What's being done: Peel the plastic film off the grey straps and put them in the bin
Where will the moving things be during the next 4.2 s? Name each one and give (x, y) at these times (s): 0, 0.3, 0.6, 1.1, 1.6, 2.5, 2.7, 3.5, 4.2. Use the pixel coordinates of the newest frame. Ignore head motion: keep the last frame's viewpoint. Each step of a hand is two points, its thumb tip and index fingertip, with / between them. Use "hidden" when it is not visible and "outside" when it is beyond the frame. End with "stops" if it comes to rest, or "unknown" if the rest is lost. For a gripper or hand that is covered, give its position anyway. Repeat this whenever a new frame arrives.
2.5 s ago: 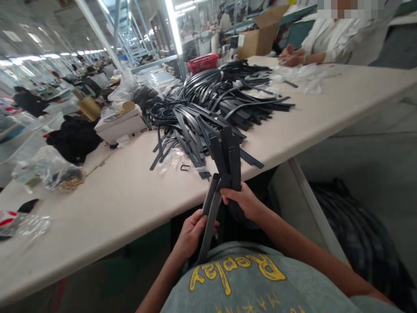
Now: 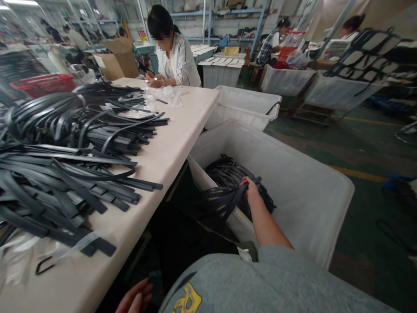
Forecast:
bunch of dark grey straps: (225, 197) (212, 176) (147, 213) (110, 267) (132, 221) (76, 259) (78, 255) (163, 238) (178, 228)
dark grey strap: hidden hidden hidden hidden hidden hidden hidden (151, 277) (164, 261)
clear plastic film sleeve: (81, 244) (81, 244) (81, 244) (81, 244) (78, 242) (109, 303) (118, 300) (108, 272) (118, 253)
right hand: (243, 170)/(240, 171) (208, 174)/(204, 178) (151, 234)/(157, 239) (125, 297)/(136, 290) (130, 256)/(147, 265) (76, 297)/(94, 288) (82, 296)/(100, 284) (170, 274)/(188, 274) (184, 260)/(198, 264)

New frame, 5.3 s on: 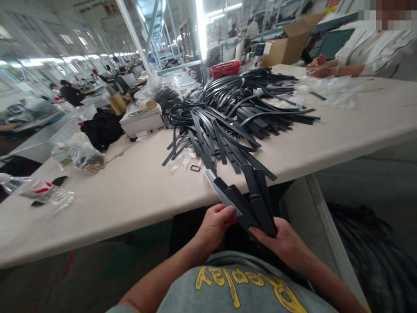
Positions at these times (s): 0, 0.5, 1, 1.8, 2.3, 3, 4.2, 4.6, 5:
bunch of dark grey straps: (255, 205) (240, 205) (185, 237) (172, 234) (176, 222) (198, 214) (207, 209) (209, 195) (230, 174)
dark grey strap: (231, 205) (220, 212) (101, 300) (160, 249) (169, 238) (187, 232) (183, 245) (149, 269) (200, 249)
clear plastic film sleeve: (220, 193) (209, 186) (103, 299) (156, 250) (166, 238) (178, 229) (186, 243) (149, 269) (200, 249)
left hand: (234, 207)/(236, 209) (219, 218)/(222, 217) (169, 248)/(167, 250) (173, 247)/(171, 251) (178, 236)/(176, 239) (185, 229)/(183, 233) (156, 237)/(162, 229) (107, 249)/(110, 240) (199, 220)/(206, 220)
right hand: (250, 230)/(257, 241) (235, 229)/(240, 238) (201, 251)/(206, 254) (187, 248)/(191, 252) (189, 240)/(194, 244) (203, 234)/(211, 240) (200, 241)/(207, 244) (204, 228)/(205, 232) (221, 196)/(213, 187)

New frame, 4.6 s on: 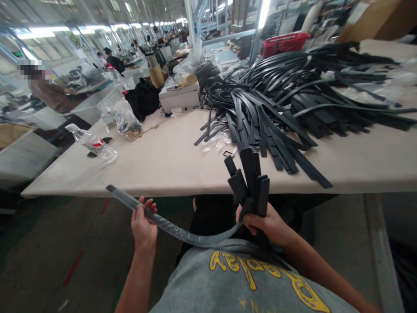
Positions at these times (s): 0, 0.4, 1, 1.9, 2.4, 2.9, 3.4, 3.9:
bunch of dark grey straps: (251, 184) (282, 168) (312, 165) outside outside outside outside (304, 193)
dark grey strap: (179, 233) (231, 233) (253, 219) (310, 221) hidden hidden hidden hidden
clear plastic film sleeve: (179, 233) (231, 233) (253, 219) (306, 224) hidden hidden hidden hidden
left hand: (143, 205)/(146, 199) (232, 206)/(237, 207) (266, 207)/(264, 210) (271, 224)/(270, 219) (235, 194)/(236, 198) (238, 200)/(237, 199) (240, 202)/(239, 200) (273, 198)/(276, 194)
right hand: (242, 215)/(239, 219) (266, 189)/(254, 177) (290, 185)/(288, 192) outside outside outside outside (297, 211)/(280, 212)

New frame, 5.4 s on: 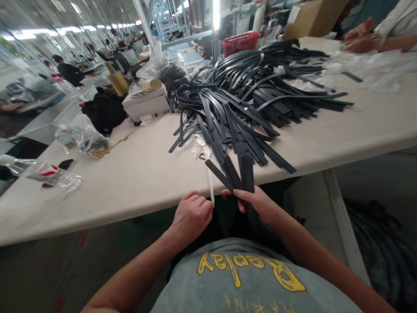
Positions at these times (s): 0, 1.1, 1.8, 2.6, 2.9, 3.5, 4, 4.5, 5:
bunch of dark grey straps: (241, 178) (257, 179) (300, 218) (296, 217) (285, 206) (271, 206) (226, 210) (219, 212) (211, 209)
dark grey strap: (219, 175) (229, 181) (264, 224) (263, 217) (242, 202) (216, 204) (152, 221) (168, 222) (166, 216)
clear plastic film sleeve: (210, 178) (230, 201) (229, 186) (227, 187) (226, 189) (193, 188) (129, 223) (153, 219) (152, 214)
left hand: (210, 205)/(210, 213) (239, 210)/(236, 215) (241, 195)/(241, 198) (247, 201)/(248, 200) (246, 200)/(248, 200) (223, 207)/(229, 203) (176, 218)/(178, 210) (190, 228)/(195, 224) (196, 222)/(201, 217)
right hand: (233, 190)/(227, 193) (247, 196)/(246, 202) (290, 243)/(292, 255) (285, 235)/(283, 243) (276, 226)/(273, 234) (259, 223)/(262, 237) (224, 226)/(230, 235) (215, 230)/(227, 240) (214, 225)/(219, 231)

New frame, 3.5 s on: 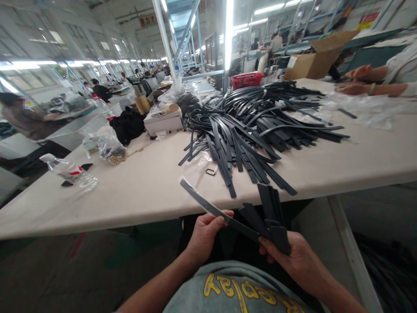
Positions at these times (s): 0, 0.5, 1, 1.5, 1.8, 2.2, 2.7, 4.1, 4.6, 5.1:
bunch of dark grey straps: (270, 221) (228, 220) (221, 223) (214, 220) (227, 218) hidden hidden (264, 207) (307, 189) (341, 195)
dark grey strap: (218, 214) (160, 223) (172, 227) (171, 222) (175, 219) (176, 212) (177, 212) (178, 232) (241, 228) (271, 232)
clear plastic film sleeve: (199, 197) (141, 220) (160, 222) (159, 218) (162, 215) (163, 208) (165, 208) (178, 232) (241, 228) (269, 235)
left hand: (225, 217)/(231, 214) (182, 222)/(184, 215) (193, 234)/(198, 233) (199, 230)/(203, 227) (205, 229)/(209, 226) (205, 222)/(210, 220) (211, 225)/(215, 223) (159, 181)/(163, 177) (234, 234)/(238, 235) (269, 247)/(267, 250)
right hand: (258, 235)/(261, 251) (225, 235)/(230, 246) (216, 240)/(227, 252) (215, 235)/(219, 243) (224, 235)/(232, 248) unknown

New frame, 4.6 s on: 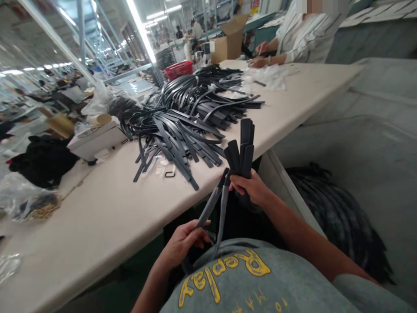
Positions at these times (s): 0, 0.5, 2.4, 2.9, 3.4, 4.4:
bunch of dark grey straps: (241, 158) (262, 153) hidden (272, 179) (213, 199) (217, 189)
dark grey strap: (206, 217) (229, 208) hidden hidden hidden hidden
clear plastic film sleeve: (206, 217) (229, 211) hidden hidden hidden hidden
left hand: (203, 226)/(210, 222) (233, 220)/(233, 222) (203, 212)/(203, 207) (217, 212)/(218, 205) (194, 204)/(200, 203) (146, 187)/(145, 182)
right hand: (228, 176)/(220, 178) (244, 173)/(240, 178) unknown

